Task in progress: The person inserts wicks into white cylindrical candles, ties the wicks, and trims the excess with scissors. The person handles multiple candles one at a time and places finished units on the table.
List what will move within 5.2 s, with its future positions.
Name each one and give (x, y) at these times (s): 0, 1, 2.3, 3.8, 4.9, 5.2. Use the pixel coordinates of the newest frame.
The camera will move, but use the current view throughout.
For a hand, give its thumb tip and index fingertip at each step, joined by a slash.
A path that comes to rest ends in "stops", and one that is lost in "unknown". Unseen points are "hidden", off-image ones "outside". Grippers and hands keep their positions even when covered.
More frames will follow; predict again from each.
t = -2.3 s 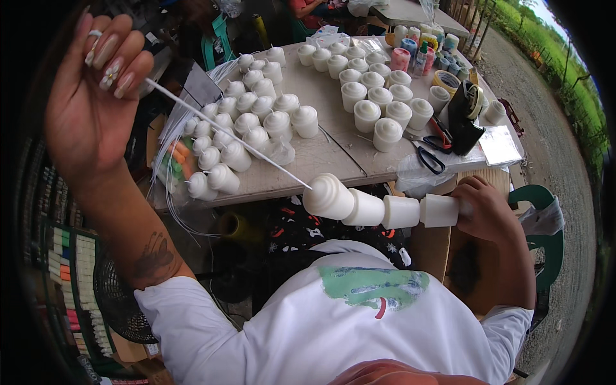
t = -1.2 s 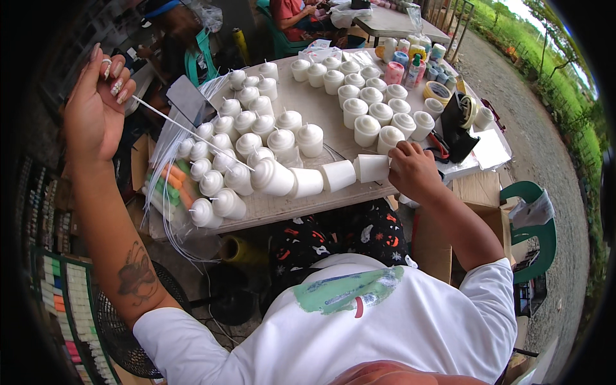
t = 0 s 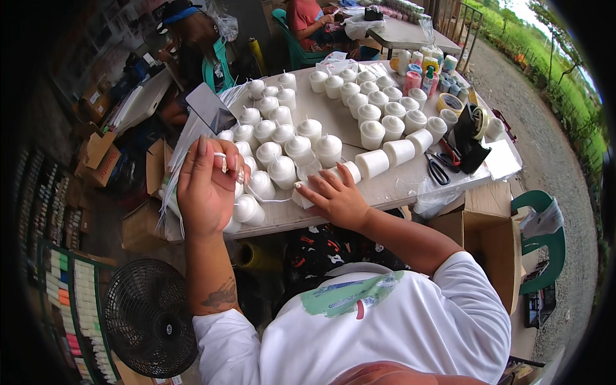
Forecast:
white cylindrical candle: (319, 82) (319, 82) (314, 81) (251, 187) (287, 191) (306, 183)
white cylindrical candle: (306, 194) (322, 167) stops
white cylindrical candle: (346, 174) (352, 151) stops
long white wick string: (258, 197) (295, 188) (326, 120) (293, 178) (319, 187) (335, 203)
left hand: (200, 141)/(214, 165) (294, 200)/(291, 198) (314, 94)/(306, 75) (266, 196)/(243, 167) (300, 216)/(269, 165) (314, 204)/(286, 156)
right hand: (311, 212)/(299, 186) (309, 166)/(308, 134) (341, 137)/(333, 142) (324, 178)/(320, 172) (329, 186)/(318, 178) (333, 185)/(325, 173)

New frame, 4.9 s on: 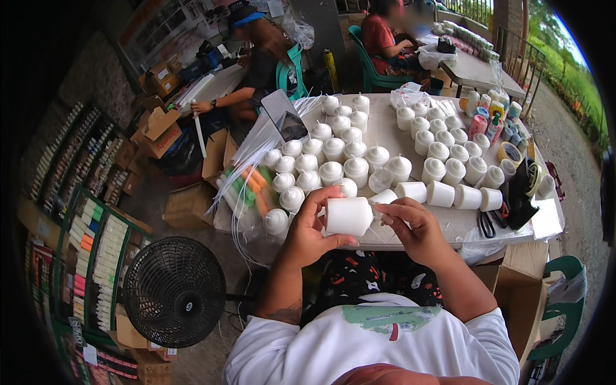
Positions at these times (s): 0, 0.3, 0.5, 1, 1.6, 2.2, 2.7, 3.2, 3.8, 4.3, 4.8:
white cylindrical candle: (348, 217) (368, 214) (378, 214) (415, 222) (416, 219) (421, 214) (421, 213) (421, 211) (422, 210) (419, 215) (413, 211)
long white wick string: (377, 219) (388, 237) (385, 243) (430, 207) (425, 223) (426, 223) (428, 222) (425, 222) (427, 220) (432, 218) (434, 231)
left hand: (354, 242)/(336, 188) (370, 235)/(354, 184) (387, 236)/(376, 189) (420, 241)/(419, 199) (402, 230)/(421, 207) (419, 225)/(425, 223) (413, 226)/(426, 226) (417, 226)/(423, 223) (425, 222)/(425, 222) (420, 234)/(429, 221) (425, 234)/(437, 215)
right hand: (387, 220)/(379, 211) (390, 220)/(385, 207) (409, 217)/(406, 201) (440, 215)/(437, 210) (429, 226)/(431, 218) (426, 228)/(437, 220) (429, 229)/(436, 214) (423, 232)/(426, 225) (426, 229)/(428, 225) (435, 224)/(437, 219) (446, 239)/(448, 235)

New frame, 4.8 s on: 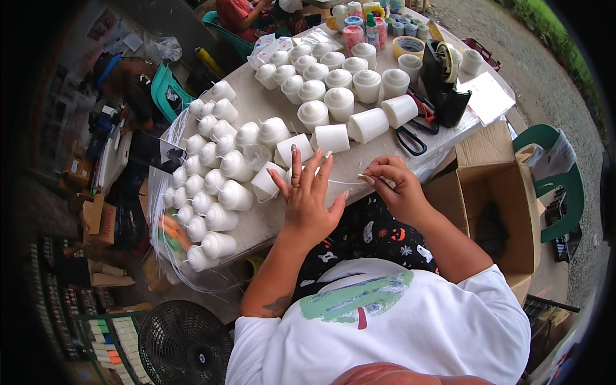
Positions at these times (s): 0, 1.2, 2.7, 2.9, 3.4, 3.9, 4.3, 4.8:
long white wick string: (346, 182) (350, 190) (341, 186) (344, 188) (343, 188) (337, 178) (334, 179) (330, 181)
left hand: (339, 190)/(339, 165) (343, 186)/(340, 184) (338, 184)/(340, 188) (341, 182)/(335, 190) (338, 181)/(334, 191) (328, 176)/(323, 188) (326, 177)/(323, 185) (327, 182)/(325, 182)
right hand: (366, 183)/(366, 178) (354, 193)/(353, 193) (347, 198)/(345, 187) (346, 194)/(346, 191) (348, 189)/(341, 189) (352, 186)/(351, 178) (341, 185)/(337, 179) (342, 187)/(333, 180)

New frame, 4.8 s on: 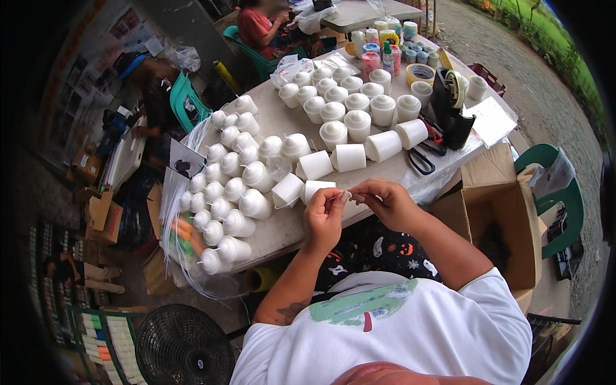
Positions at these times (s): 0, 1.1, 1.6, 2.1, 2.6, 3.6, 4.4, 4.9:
white cylindrical candle: (319, 192) (319, 192) (319, 192) (321, 196) (282, 204) (277, 204) (289, 209) (370, 166)
long white wick string: (347, 194) (352, 196) (358, 201) (344, 209) (278, 230) hidden hidden (302, 208)
left hand: (344, 195)/(342, 196) (348, 199)/(345, 199) (353, 204)/(349, 206) (312, 199)/(325, 175) (308, 209)/(276, 181) (303, 212)/(275, 185) (314, 216)/(286, 190) (379, 183)/(362, 156)
right hand: (359, 200)/(350, 193) (360, 207)/(356, 195) (368, 207)/(365, 202) (365, 214)/(358, 209) (306, 214)/(290, 191) (314, 212)/(305, 199) (427, 163)/(426, 147) (439, 170)/(424, 147)

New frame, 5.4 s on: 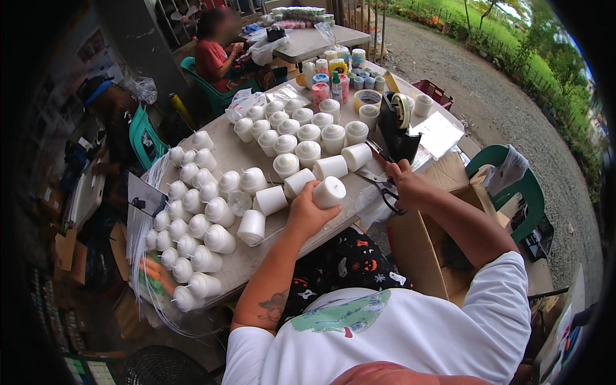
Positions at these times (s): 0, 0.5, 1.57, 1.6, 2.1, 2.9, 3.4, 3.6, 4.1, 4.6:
white cylindrical candle: (328, 193) (299, 216) (268, 244) (268, 243) (263, 246) (248, 245) (188, 276) (190, 276) (199, 266) (215, 244)
scissors with dark blue handles: (384, 189) (400, 162) (212, 352) (236, 331) outside outside (231, 329) (224, 325) (275, 283) (350, 235)
long white wick string: (269, 238) hidden hidden hidden hidden hidden (221, 266) (222, 266) (263, 270) (263, 270)
left hand: (340, 208)/(321, 185) (319, 227)/(296, 200) (294, 243)/(265, 218) (295, 242)/(266, 216) (289, 242)/(261, 220) (280, 238)/(252, 217) (187, 268)/(200, 233) (190, 268)/(204, 234) (226, 261)/(200, 249) (239, 260)/(237, 231)
right hand: (404, 201)/(390, 172) (402, 186)/(397, 139) (322, 264)/(315, 226) (316, 265)/(307, 228) (346, 249)/(361, 197) (339, 228)/(334, 186) (285, 285)/(275, 289) (275, 281)/(269, 286) (340, 232)/(340, 200) (390, 199)/(376, 183)

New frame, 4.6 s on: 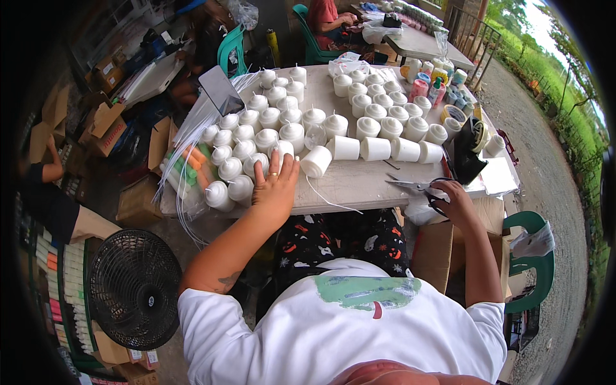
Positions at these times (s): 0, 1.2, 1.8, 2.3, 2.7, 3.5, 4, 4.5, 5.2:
white cylindrical candle: (281, 157) (279, 177) stops
white cylindrical candle: (316, 162) (317, 159) (322, 136) (323, 117) stops
white cylindrical candle: (344, 148) (344, 148) (354, 136) (348, 120) stops
white cylindrical candle: (375, 149) (375, 149) (374, 157) (358, 146) (346, 149) (353, 148) (349, 138) stops
white cylindrical candle: (405, 150) (405, 150) (389, 177) (359, 166) (336, 164) (352, 173) (336, 166) (344, 163) (344, 163)
white cylindrical candle: (430, 152) (428, 146) (419, 184) (375, 183) (317, 153) (334, 193) (318, 215) (329, 207) (347, 185)
scissors with dark blue handles: (424, 189) (441, 171) (441, 171) (441, 171) (418, 181) (421, 181) (421, 181) (417, 181) (419, 170)
left hand: (286, 187)/(300, 161) (334, 186)/(331, 183) (345, 151)/(342, 151) (358, 201)/(362, 165) (337, 166)/(315, 135) (315, 212)/(331, 179) (311, 204)/(321, 192) (318, 191)/(340, 187) (329, 170)/(357, 174)
right hand: (437, 204)/(433, 184) (424, 163)/(422, 135) (403, 205)/(417, 173) (355, 202)/(373, 170) (426, 185)/(423, 168) (399, 198)/(394, 169) (351, 178)/(334, 158) (447, 195)/(434, 175) (438, 179)/(433, 167)

